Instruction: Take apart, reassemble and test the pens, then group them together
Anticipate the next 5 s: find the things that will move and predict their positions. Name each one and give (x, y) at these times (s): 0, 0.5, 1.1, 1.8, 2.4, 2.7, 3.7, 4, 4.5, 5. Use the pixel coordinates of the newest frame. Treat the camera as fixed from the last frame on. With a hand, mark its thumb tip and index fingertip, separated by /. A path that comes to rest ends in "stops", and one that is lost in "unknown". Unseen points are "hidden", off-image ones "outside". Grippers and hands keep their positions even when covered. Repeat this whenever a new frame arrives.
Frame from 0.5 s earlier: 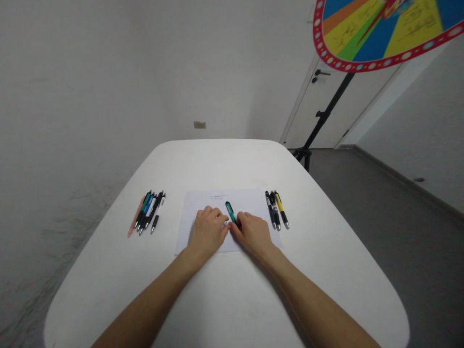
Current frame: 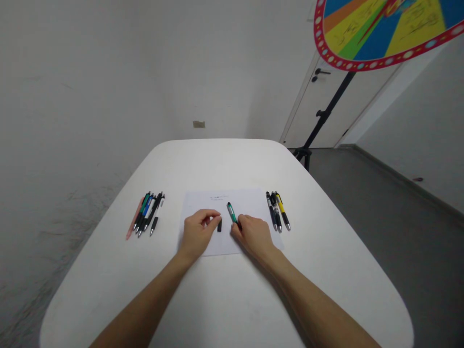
green pen barrel: (233, 216) (243, 206) (243, 212) (242, 212) (240, 215) (244, 213) (245, 212) (245, 213) (246, 213) (243, 216)
left hand: (219, 215)/(220, 216) (211, 214)/(209, 216) (217, 217)/(214, 215) (219, 223)/(219, 224) (221, 225)/(216, 220) (201, 214)/(204, 215) (213, 223)/(212, 213) (220, 228)/(222, 219) (220, 226)/(221, 225) (219, 223)/(221, 216)
right hand: (237, 224)/(238, 229) (241, 209)/(245, 218) (234, 213)/(237, 216) (233, 214)/(235, 215) (230, 216)/(232, 218) (240, 210)/(241, 215) (240, 210)/(241, 214) (240, 210)/(240, 214) (238, 214)/(241, 212) (236, 213)/(239, 215)

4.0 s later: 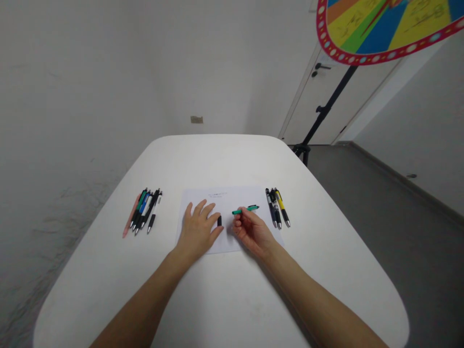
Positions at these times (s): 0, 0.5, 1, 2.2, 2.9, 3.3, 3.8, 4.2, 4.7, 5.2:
black rubber pen grip: (219, 220) (220, 222) (215, 220) (224, 217) (229, 213) (230, 212) (230, 212) (231, 211) (235, 208) (237, 207)
thin ink refill: (206, 220) (206, 220) (206, 220) (206, 220) (206, 220) (219, 221) (226, 226) (227, 224) (211, 203) (211, 208)
left hand: (219, 226)/(222, 216) (220, 223)/(221, 222) (219, 221)/(221, 213) (220, 222)/(213, 211) (216, 225)/(209, 224) (215, 226)/(216, 227) (213, 227)/(216, 230) (212, 227)/(216, 230) (196, 208)/(202, 208) (195, 212)/(200, 212)

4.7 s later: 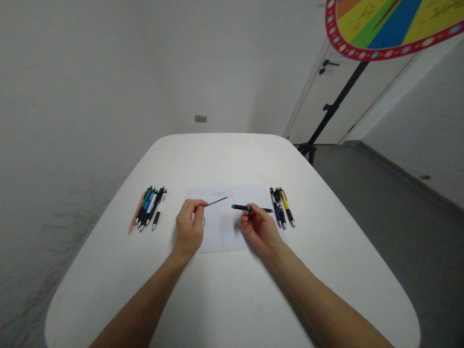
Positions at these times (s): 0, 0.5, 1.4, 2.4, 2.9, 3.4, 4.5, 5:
black rubber pen grip: (240, 207) (242, 206) (234, 210) (237, 210) (237, 209) (235, 209) (231, 213) (231, 213)
thin ink refill: (216, 201) (216, 207) (224, 210) (226, 208) (227, 209) (226, 209) hidden hidden
small metal spring: (204, 221) (204, 221) (204, 221) (209, 220) (210, 220) (218, 210) (220, 214) (219, 215)
left hand: (200, 206)/(206, 206) (199, 210)/(205, 210) (216, 214)/(211, 207) (213, 219)/(209, 214) (208, 219)/(207, 221) (211, 211)/(212, 213) (216, 214)/(218, 216) (216, 215)/(217, 214)
right hand: (248, 203)/(251, 206) (250, 202)/(252, 206) (243, 207)/(247, 208) (245, 206)/(247, 208) (245, 205)/(249, 207) (245, 206)/(248, 209) (241, 208)/(243, 213) (241, 208)/(242, 213)

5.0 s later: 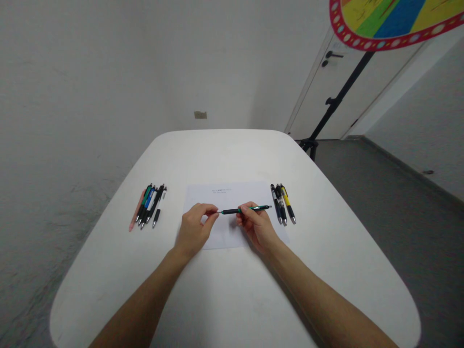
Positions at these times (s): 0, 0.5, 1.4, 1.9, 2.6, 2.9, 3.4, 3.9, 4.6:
left hand: (215, 213)/(217, 212) (216, 215)/(219, 217) (220, 217)/(222, 220) (220, 216)/(220, 217) (203, 218)/(200, 219) (212, 213)/(210, 215) (220, 213)/(214, 213) (219, 214)/(215, 214) (223, 218)/(215, 206)

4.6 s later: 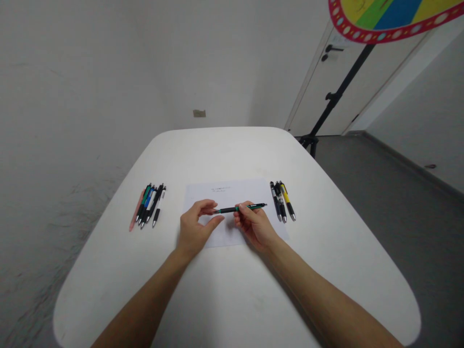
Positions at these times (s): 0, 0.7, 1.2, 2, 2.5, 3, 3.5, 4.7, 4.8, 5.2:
left hand: (222, 216)/(214, 204) (217, 215)/(218, 215) (219, 216)/(218, 215) (215, 220)/(222, 214) (207, 205)/(215, 202) (217, 208)/(213, 211) (218, 214)/(216, 213) (218, 213)/(219, 215) (220, 215)/(219, 211) (217, 213)/(218, 220)

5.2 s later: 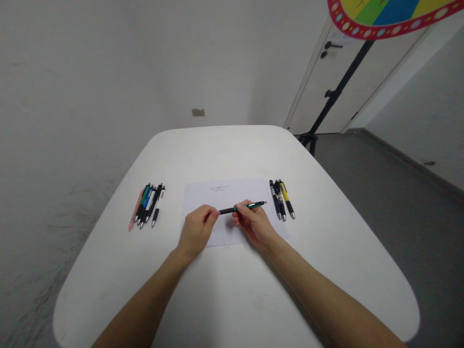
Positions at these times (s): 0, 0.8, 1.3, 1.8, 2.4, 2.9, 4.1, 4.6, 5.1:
green pen barrel: (242, 207) (242, 207) (242, 207) (242, 206) (264, 204) (263, 208) (229, 191) (209, 188) (208, 190)
black rubber pen grip: (227, 211) (226, 210) (227, 211) (228, 211) (248, 210) (248, 213) (214, 189) hidden hidden
silver cone pen tip: (218, 213) (215, 212) (217, 213) (220, 215) (239, 213) (239, 217) (206, 189) (194, 195) (193, 196)
left hand: (216, 212)/(217, 219) (216, 214)/(219, 208) (218, 214)/(221, 212) (222, 217)/(221, 219) (222, 220)/(215, 228) (220, 217)/(215, 225) (206, 233)/(209, 217) stops
right hand: (236, 204)/(238, 209) (236, 204)/(239, 209) (236, 204)/(238, 210) (237, 201)/(238, 206) (295, 187)/(274, 208) (294, 186)/(276, 210) (210, 190)/(216, 192) (195, 191)/(201, 193) (196, 193)/(201, 196)

